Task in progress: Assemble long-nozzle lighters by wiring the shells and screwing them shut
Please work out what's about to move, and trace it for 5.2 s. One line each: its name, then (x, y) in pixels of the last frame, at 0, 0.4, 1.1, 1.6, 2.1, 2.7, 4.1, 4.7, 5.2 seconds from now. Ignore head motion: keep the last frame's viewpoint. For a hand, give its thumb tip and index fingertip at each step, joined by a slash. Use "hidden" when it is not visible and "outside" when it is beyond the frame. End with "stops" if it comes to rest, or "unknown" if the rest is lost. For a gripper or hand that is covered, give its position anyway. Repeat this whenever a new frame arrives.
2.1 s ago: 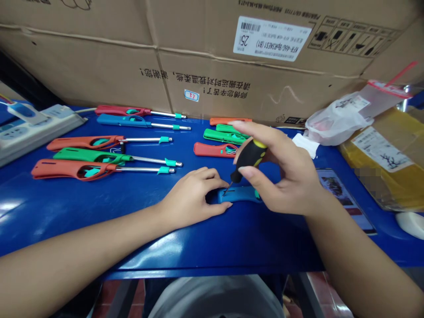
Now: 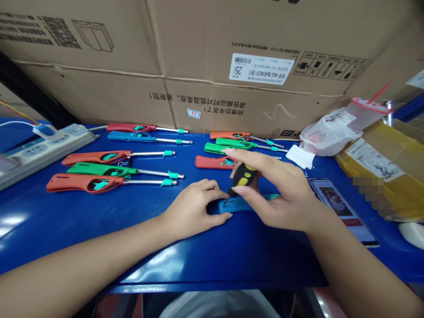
right hand: (236, 190)/(226, 155) (233, 192)/(225, 156) (227, 193)/(219, 161) (232, 191)/(215, 154) (237, 186)/(218, 161) (233, 196)/(221, 163) (238, 192)/(218, 166) (235, 192)/(216, 166) (231, 192)/(221, 174)

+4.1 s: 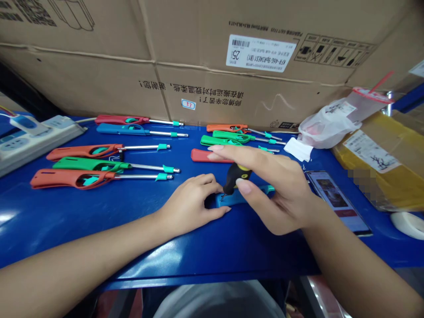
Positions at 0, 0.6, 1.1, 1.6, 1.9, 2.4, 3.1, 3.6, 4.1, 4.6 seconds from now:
right hand: (235, 185)/(213, 158) (231, 186)/(211, 158) (227, 185)/(216, 167) (224, 185)/(215, 168) (234, 183)/(214, 167) (227, 187)/(220, 164) (238, 180)/(220, 163) (235, 182)/(213, 153) (232, 185)/(212, 164) (228, 181)/(212, 161)

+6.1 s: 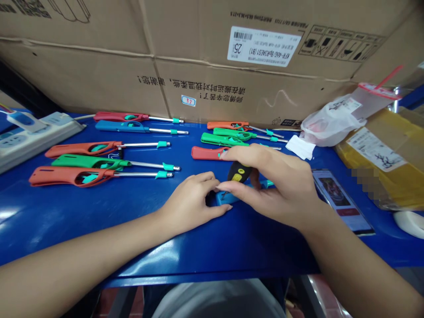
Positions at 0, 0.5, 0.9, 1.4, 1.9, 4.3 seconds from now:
black and yellow screwdriver: (238, 174) (236, 183) (236, 176) (242, 173) (278, 134) (252, 174)
blue long-nozzle lighter: (229, 197) (221, 200) (231, 196) (228, 199) (236, 197) hidden
left hand: (228, 203)/(220, 197) (229, 205)/(226, 195) (228, 204)/(222, 196) (229, 203)/(223, 197) (209, 204)/(212, 188) unknown
right hand: (226, 183)/(221, 161) (220, 189)/(215, 174) (233, 184)/(218, 165) (220, 188)/(226, 170) (279, 144)/(304, 141) (243, 155)/(237, 147)

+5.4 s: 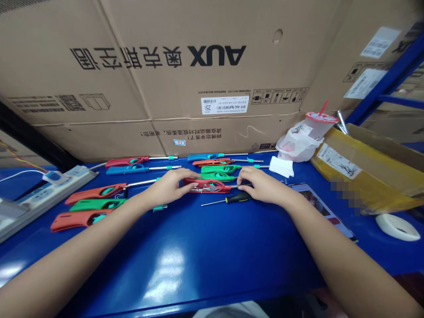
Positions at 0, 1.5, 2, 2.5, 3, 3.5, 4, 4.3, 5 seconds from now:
red lighter cover shell: (207, 188) (220, 231) (215, 225) (202, 200) (209, 203) stops
red lighter base shell: (213, 185) (220, 216) (209, 224) (209, 224) (209, 224) (210, 225) (209, 229) stops
metal nozzle with wired igniter assembly: (232, 186) (239, 218) (230, 218) (230, 218) (230, 218) (230, 218) (216, 221) stops
teal plastic trigger: hidden hidden hidden (225, 196) (237, 207) (231, 209) stops
left hand: (198, 184)/(201, 181) (205, 229)/(214, 214) (203, 226)/(210, 226) (196, 200)/(196, 197) (194, 215)/(203, 212) (201, 236)/(199, 223) (202, 236)/(202, 229) (204, 230)/(202, 231) (205, 228)/(204, 228)
right hand: (240, 186)/(238, 187) (257, 216)/(256, 221) (213, 197)/(211, 194) (230, 200)/(235, 201) (239, 212)/(242, 215) (233, 207)/(237, 211) (226, 223)/(233, 229) (227, 216)/(231, 224) (221, 225)/(225, 229)

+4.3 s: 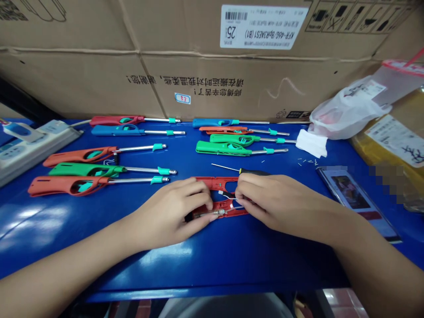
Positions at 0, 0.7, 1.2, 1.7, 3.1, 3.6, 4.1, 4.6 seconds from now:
red lighter base shell: (222, 210) (223, 213) (224, 213) (228, 211) (228, 211) (231, 221) stops
metal nozzle with wired igniter assembly: (235, 207) (237, 206) (235, 207) (253, 205) (247, 200) (247, 202) (253, 201) (253, 201)
left hand: (214, 213)/(210, 213) (215, 212)/(213, 210) (210, 210)/(210, 209) (208, 203)/(210, 198) (205, 228)/(209, 223) (210, 231)/(213, 220) (210, 230)/(211, 215) (210, 224)/(211, 215)
right hand: (244, 200)/(247, 209) (235, 209)/(240, 214) (241, 210)/(248, 220) (260, 208)/(270, 209) (250, 198)/(256, 205) (249, 187)/(250, 193) (266, 185)/(261, 186) (258, 189)/(253, 188)

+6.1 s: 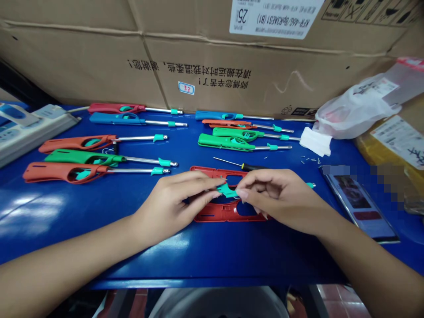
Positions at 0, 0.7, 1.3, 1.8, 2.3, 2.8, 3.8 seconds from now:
red lighter base shell: (225, 213) (227, 212) (230, 211) (230, 210) (229, 207) (226, 204) (226, 202)
metal nozzle with wired igniter assembly: hidden (246, 197) (252, 196) (259, 191) (258, 191) (257, 199) (254, 200)
teal plastic trigger: (227, 190) (238, 209) stops
left hand: (217, 195)/(227, 183) (219, 218)/(225, 205) (220, 220)/(222, 208) (219, 217)/(219, 206) (218, 212)/(217, 204) (217, 209)/(217, 201) (218, 210)/(218, 198)
right hand: (235, 193)/(238, 200) (258, 212)/(261, 225) (268, 201)/(264, 207) (275, 193)/(270, 191) (271, 191)/(266, 192) (270, 200)/(267, 204) (271, 201)/(265, 212)

